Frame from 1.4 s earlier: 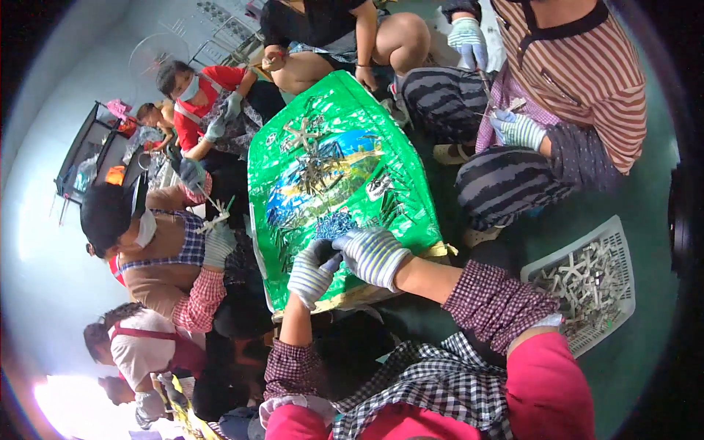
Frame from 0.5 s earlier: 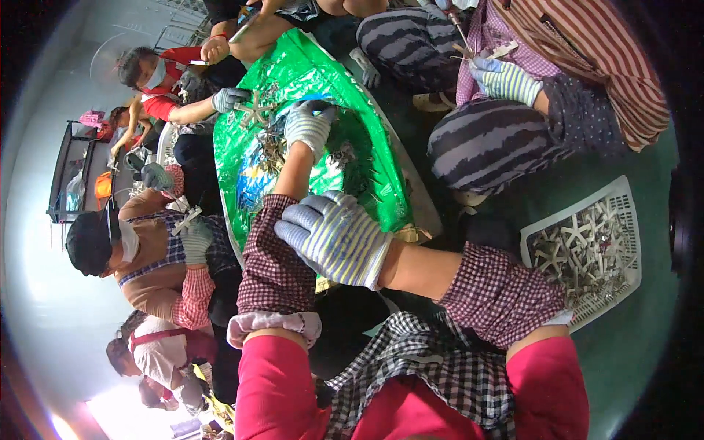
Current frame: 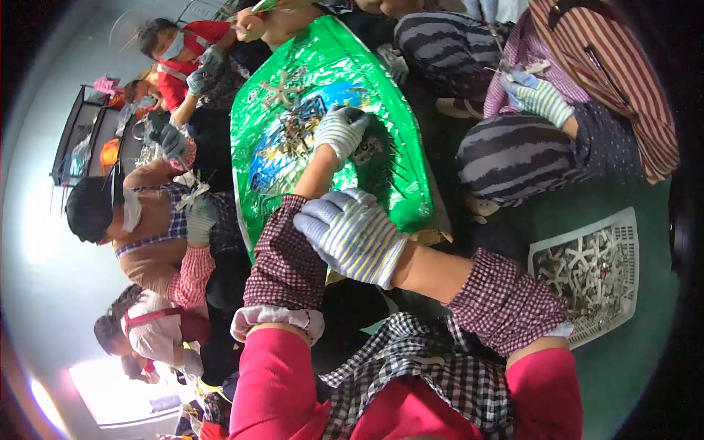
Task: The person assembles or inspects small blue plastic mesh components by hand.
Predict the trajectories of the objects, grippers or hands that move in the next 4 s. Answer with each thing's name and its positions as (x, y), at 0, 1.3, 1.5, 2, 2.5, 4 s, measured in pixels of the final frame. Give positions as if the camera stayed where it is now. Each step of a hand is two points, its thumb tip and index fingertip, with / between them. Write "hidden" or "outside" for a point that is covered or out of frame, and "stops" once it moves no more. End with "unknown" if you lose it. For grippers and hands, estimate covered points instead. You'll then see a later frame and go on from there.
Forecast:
small metal strip: hidden hidden (278, 126) (278, 201) (304, 221) (308, 232)
left hand: (365, 119)/(355, 115) (281, 123)/(281, 124) (278, 125)/(273, 121) (265, 200)/(263, 186) (281, 218)/(288, 200) (285, 229)/(302, 215)
right hand: (315, 240)/(304, 219) (315, 247)/(306, 236) (307, 251)/(298, 240) (339, 222)/(337, 214) (342, 221)/(349, 219) (315, 223)/(314, 211)

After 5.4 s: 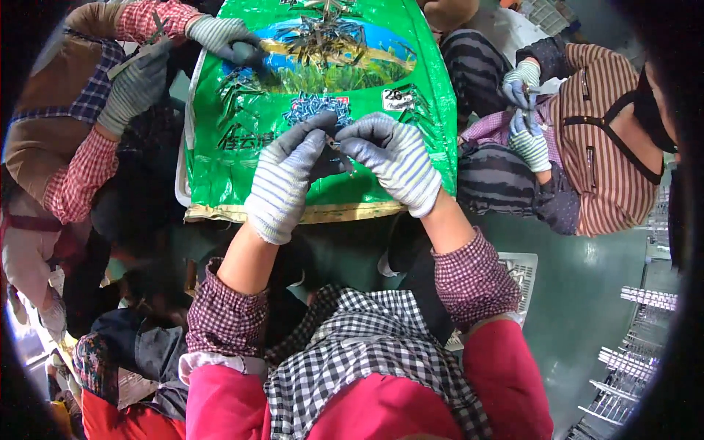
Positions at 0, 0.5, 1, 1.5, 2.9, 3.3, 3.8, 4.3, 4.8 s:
small metal strip: (340, 154) (335, 156) (333, 153) (336, 153) (328, 159) (326, 157) (319, 159) (406, 63) (394, 67)
left hand: (321, 132)/(332, 118) (330, 150)/(336, 130) (332, 151)/(336, 130) (328, 153)/(332, 132) (325, 169)/(328, 151) (326, 166)/(324, 153) (316, 158)/(317, 150) (402, 61)/(393, 54) (393, 63)/(384, 58)
right hand: (346, 146)/(343, 141) (343, 151)/(342, 144) (343, 154)/(341, 147) (341, 153)/(338, 143) (335, 163)/(338, 155) (331, 165)/(333, 153) (332, 171)/(331, 158) (365, 222)/(358, 194) (375, 219)/(365, 189)

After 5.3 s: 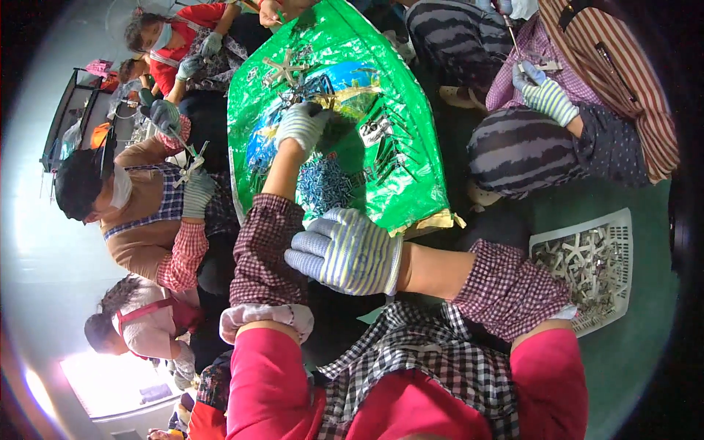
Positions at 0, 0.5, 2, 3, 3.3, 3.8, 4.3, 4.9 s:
small metal strip: hidden (280, 140) (274, 217) (313, 201) (311, 208) (309, 206) (308, 202) (302, 203)
left hand: (329, 112)/(320, 111) (278, 133)/(280, 132) (253, 211)/(260, 194) (289, 204)/(299, 189) (291, 206)/(304, 191) (291, 212)/(305, 191) (283, 213)/(303, 190) (284, 214)/(299, 189)
right hand: (315, 269)/(294, 254) (312, 264)/(299, 252) (362, 203)/(369, 200) (321, 203)/(324, 193) (314, 204)/(319, 196) (319, 200)/(307, 194) (316, 203)/(311, 190) (314, 199)/(317, 189)

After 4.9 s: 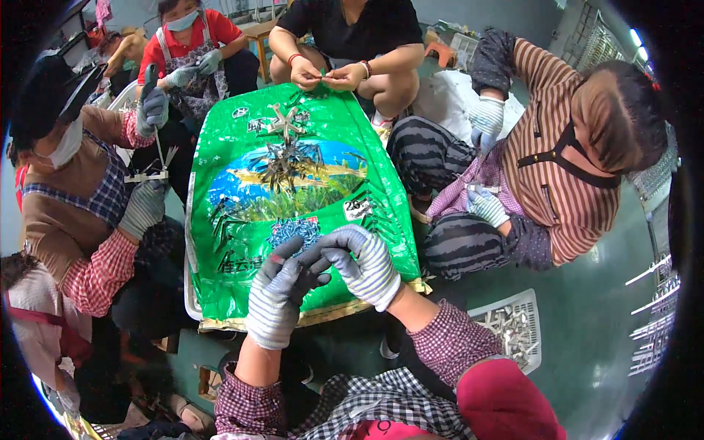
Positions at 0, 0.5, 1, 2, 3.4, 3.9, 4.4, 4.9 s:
small metal strip: (307, 254) (300, 265) (309, 269) (316, 263) (249, 233) (224, 193) hidden hidden
left hand: (293, 260)/(300, 241) (286, 257)/(294, 248) (290, 253)/(299, 242) (306, 265)/(306, 246) (255, 230)/(254, 222) (223, 191)/(220, 186) (270, 172)/(261, 165) (263, 162)/(257, 160)
right hand: (325, 253)/(324, 245) (334, 251)/(333, 245) (315, 262)/(310, 251) (313, 261)/(315, 247) (325, 259)/(321, 253) (322, 278)/(321, 272) (314, 291)/(311, 281) (317, 263)/(317, 255)

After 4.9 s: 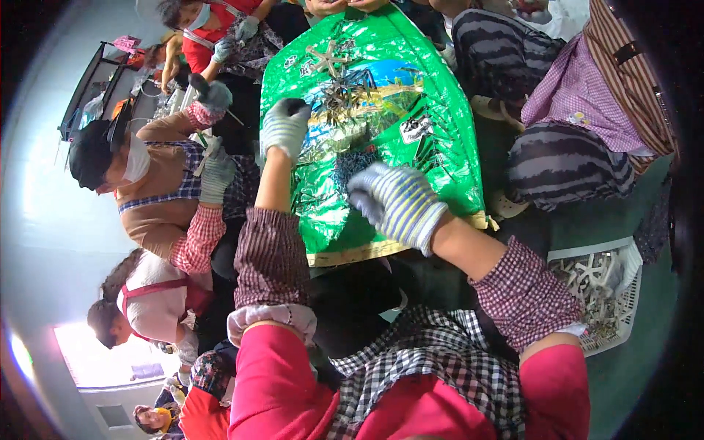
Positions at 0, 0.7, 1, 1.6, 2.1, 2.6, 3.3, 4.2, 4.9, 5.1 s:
small metal strip: (305, 107) (355, 190) (343, 194) (352, 209) (367, 212) (369, 214) (361, 209) (298, 139) (288, 143) hidden
left hand: (308, 106)/(304, 105) (337, 199)/(344, 174) (329, 198)/(331, 183) (331, 198)/(336, 189) (341, 200)/(353, 193) (348, 201)/(358, 191) (363, 225)/(364, 205) (300, 140)/(297, 135) (291, 141)/(282, 139) (287, 149)/(274, 142)
right hand: (360, 196)/(359, 189) (369, 188)/(370, 180) (359, 204)/(368, 203) (394, 206)/(398, 201) (356, 196)/(356, 194) (362, 199)/(359, 190) (365, 206)/(363, 197) (358, 204)/(357, 193) (357, 222)/(352, 209) (351, 225)/(347, 212)

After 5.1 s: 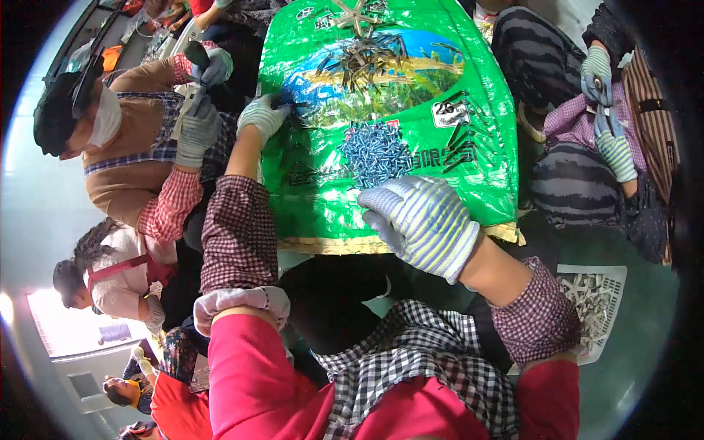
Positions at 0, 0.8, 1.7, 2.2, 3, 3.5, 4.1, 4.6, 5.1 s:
small metal strip: hidden hidden (375, 159) (364, 179) (345, 191) (379, 201) (366, 186) (378, 207) (385, 210)
small blue screw: hidden hidden hidden hidden (386, 183) (368, 185) (373, 186) (379, 186) (372, 190)
left hand: (287, 108)/(273, 98) (309, 60)/(301, 54) (367, 184)/(352, 151) (355, 185)/(355, 164) (327, 175)/(333, 167) (352, 181)/(368, 174) (345, 178)/(367, 170) (350, 182)/(368, 170) (361, 189)/(370, 172)
right hand: (373, 217)/(371, 200) (371, 227)/(368, 209) (391, 157)/(387, 151) (371, 184)/(370, 172) (392, 185)/(387, 177) (376, 190)/(372, 184) (384, 196)/(376, 180) (389, 192)/(381, 179) (382, 194)/(380, 183)

